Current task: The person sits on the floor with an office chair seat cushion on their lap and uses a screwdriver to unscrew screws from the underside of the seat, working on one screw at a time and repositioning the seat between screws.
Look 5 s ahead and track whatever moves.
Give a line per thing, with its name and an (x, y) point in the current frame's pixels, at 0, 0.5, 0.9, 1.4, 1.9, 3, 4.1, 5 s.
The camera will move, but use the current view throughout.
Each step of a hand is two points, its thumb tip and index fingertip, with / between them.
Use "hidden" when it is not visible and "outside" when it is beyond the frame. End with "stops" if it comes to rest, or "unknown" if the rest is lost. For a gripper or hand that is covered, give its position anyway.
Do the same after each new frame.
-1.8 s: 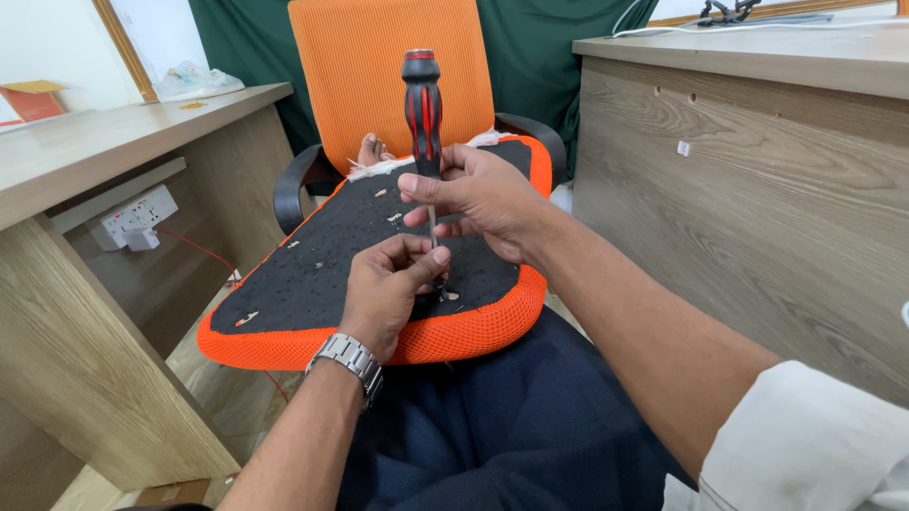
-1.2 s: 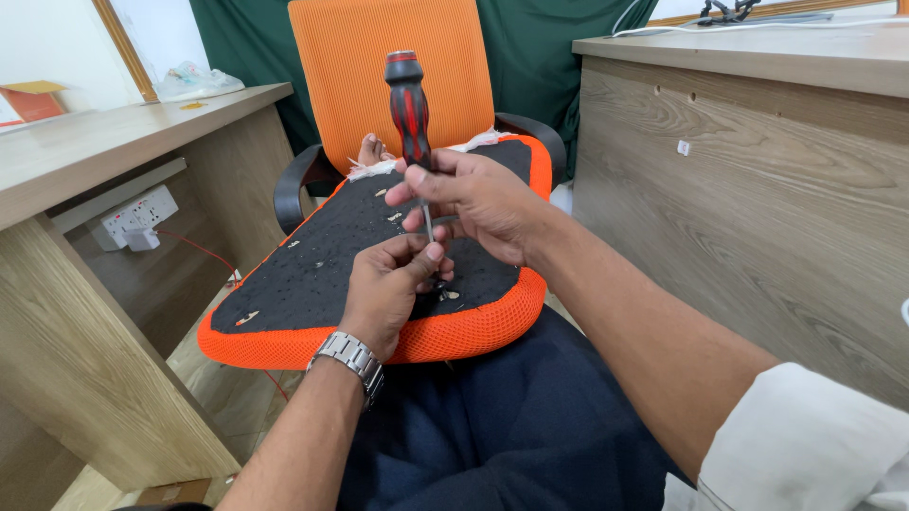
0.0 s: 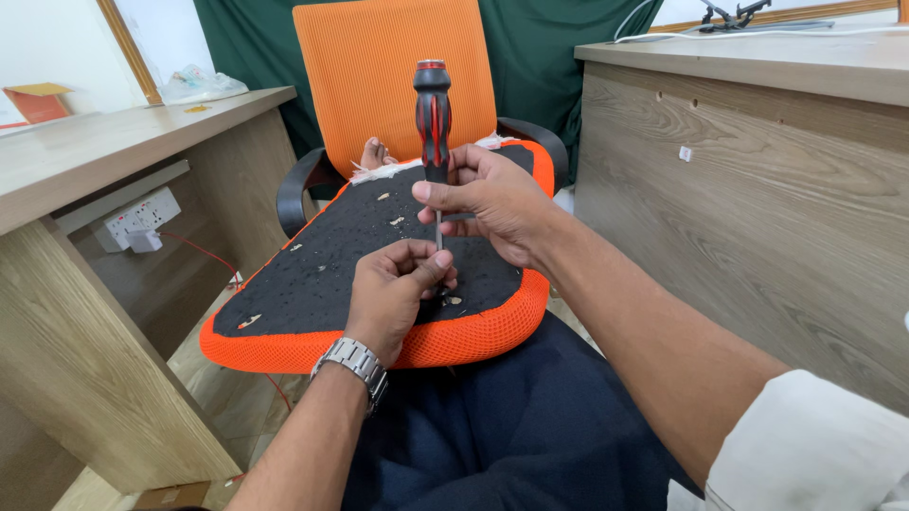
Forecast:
red and black screwdriver: (436, 166) (426, 166) (420, 167) (415, 168) (414, 168) (418, 165) (419, 169) (411, 168)
right hand: (418, 187)/(428, 174) (415, 180)/(412, 165) (403, 188)/(405, 169) (412, 189)/(400, 161) (406, 191)/(407, 178) (407, 184)/(408, 174) (398, 193)/(407, 183) (394, 191)/(405, 184)

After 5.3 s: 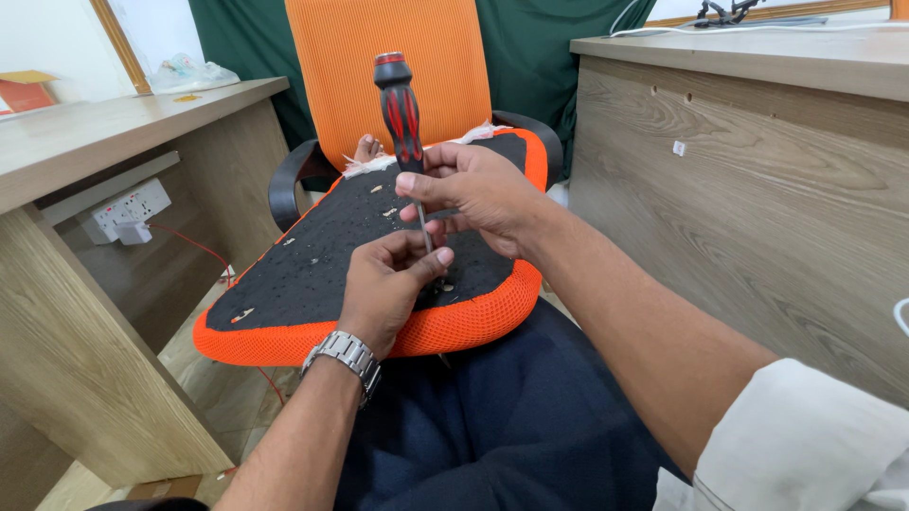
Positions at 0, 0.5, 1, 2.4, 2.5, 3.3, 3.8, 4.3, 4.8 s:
red and black screwdriver: (411, 162) (407, 164) (412, 165) (428, 167) (424, 167) (412, 168) (422, 170) (414, 171) (412, 169)
right hand: (398, 180)/(402, 177) (398, 185)/(398, 182) (402, 191)/(406, 182) (404, 184)/(414, 162) (400, 186)/(405, 160) (390, 199)/(397, 194) (393, 205)/(405, 180) (388, 207)/(400, 185) (391, 187)/(393, 180)

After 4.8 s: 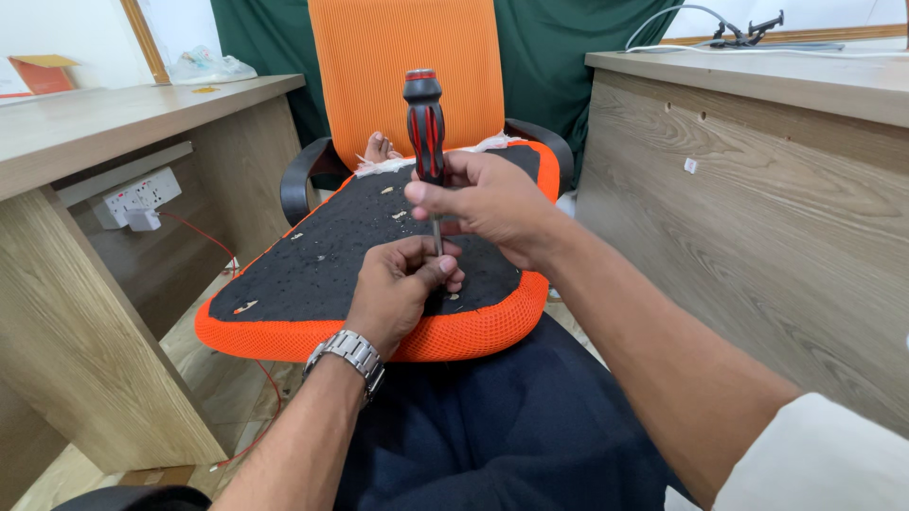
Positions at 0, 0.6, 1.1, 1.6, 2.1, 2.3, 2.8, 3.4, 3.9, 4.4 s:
right hand: (410, 191)/(411, 184) (414, 204)/(432, 180) (415, 203)/(420, 176) (423, 198)/(409, 176) (419, 207)/(412, 194) (421, 206)/(424, 186) (399, 167)/(403, 180) (400, 153)/(437, 202) (393, 143)/(390, 164) (396, 207)/(406, 202)

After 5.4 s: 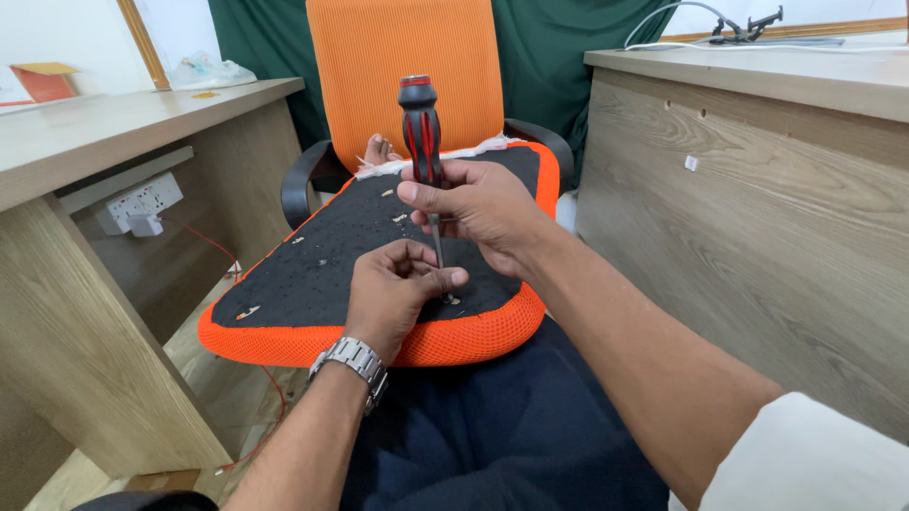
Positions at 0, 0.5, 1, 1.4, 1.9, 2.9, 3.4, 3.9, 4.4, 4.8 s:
left hand: (460, 270)/(445, 261) (460, 268)/(440, 257) (450, 263)/(443, 258) (449, 263)/(444, 254) (448, 272)/(452, 254) (440, 262)/(448, 250) stops
right hand: (406, 185)/(402, 183) (397, 194)/(397, 182) (400, 193)/(400, 183) (402, 194)/(401, 190) (406, 194)/(403, 195) (416, 184)/(404, 187) (419, 179)/(403, 184) (425, 177)/(409, 185) (427, 169)/(411, 179) (431, 172)/(417, 172)

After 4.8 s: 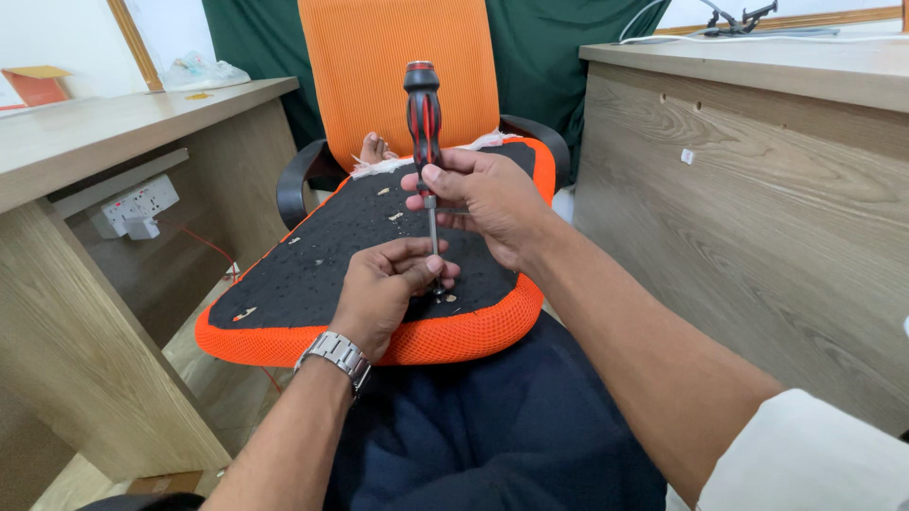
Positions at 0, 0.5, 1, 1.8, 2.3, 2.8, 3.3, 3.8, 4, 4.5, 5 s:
left hand: (440, 261)/(447, 248) (445, 260)/(445, 251) (448, 264)/(443, 254) (443, 269)/(446, 250) (446, 269)/(441, 251) (453, 289)/(450, 251) (457, 287)/(450, 268) (460, 298)/(446, 278) (442, 296)/(452, 270) (439, 298)/(446, 264) (440, 291)/(443, 262)
right hand: (429, 169)/(414, 169) (419, 173)/(407, 179) (412, 178)/(403, 178) (419, 174)/(409, 182) (399, 182)/(405, 191) (399, 172)/(405, 182) (407, 169)/(405, 179) (405, 178)/(407, 184) (408, 195)/(405, 184) (416, 172)/(405, 183) (424, 165)/(407, 182)

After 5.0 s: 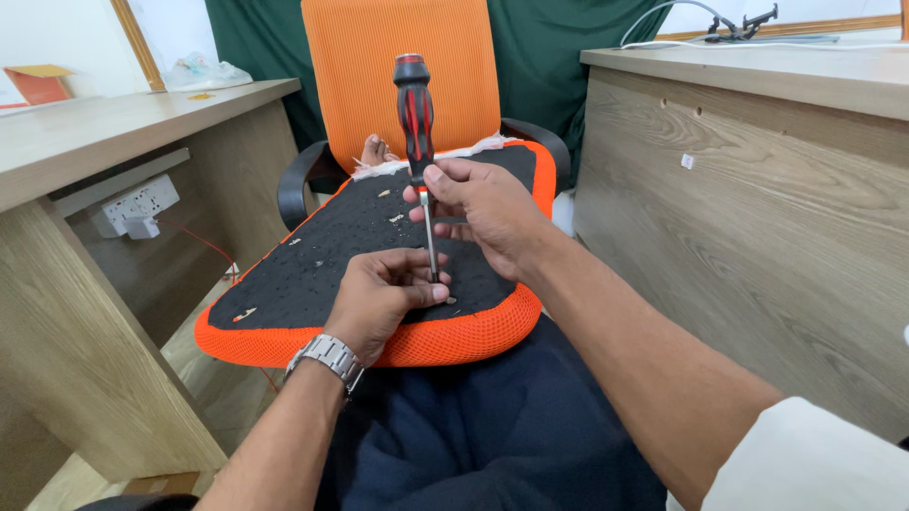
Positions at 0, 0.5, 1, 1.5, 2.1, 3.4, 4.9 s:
red and black screwdriver: (420, 162) (418, 161) (420, 160) (442, 159) (426, 157) (437, 158) (441, 161)
left hand: (442, 292)/(445, 263) (446, 288)/(443, 267) (445, 291)/(449, 264) (444, 288)/(444, 263) (445, 290)/(450, 263) (447, 296)/(449, 265) (462, 301)/(437, 290)
right hand: (426, 167)/(409, 183) (425, 166)/(411, 179) (425, 164)/(411, 179) (409, 173)/(410, 160) (420, 162)/(407, 180) (409, 202)/(408, 175) (414, 216)/(415, 189)

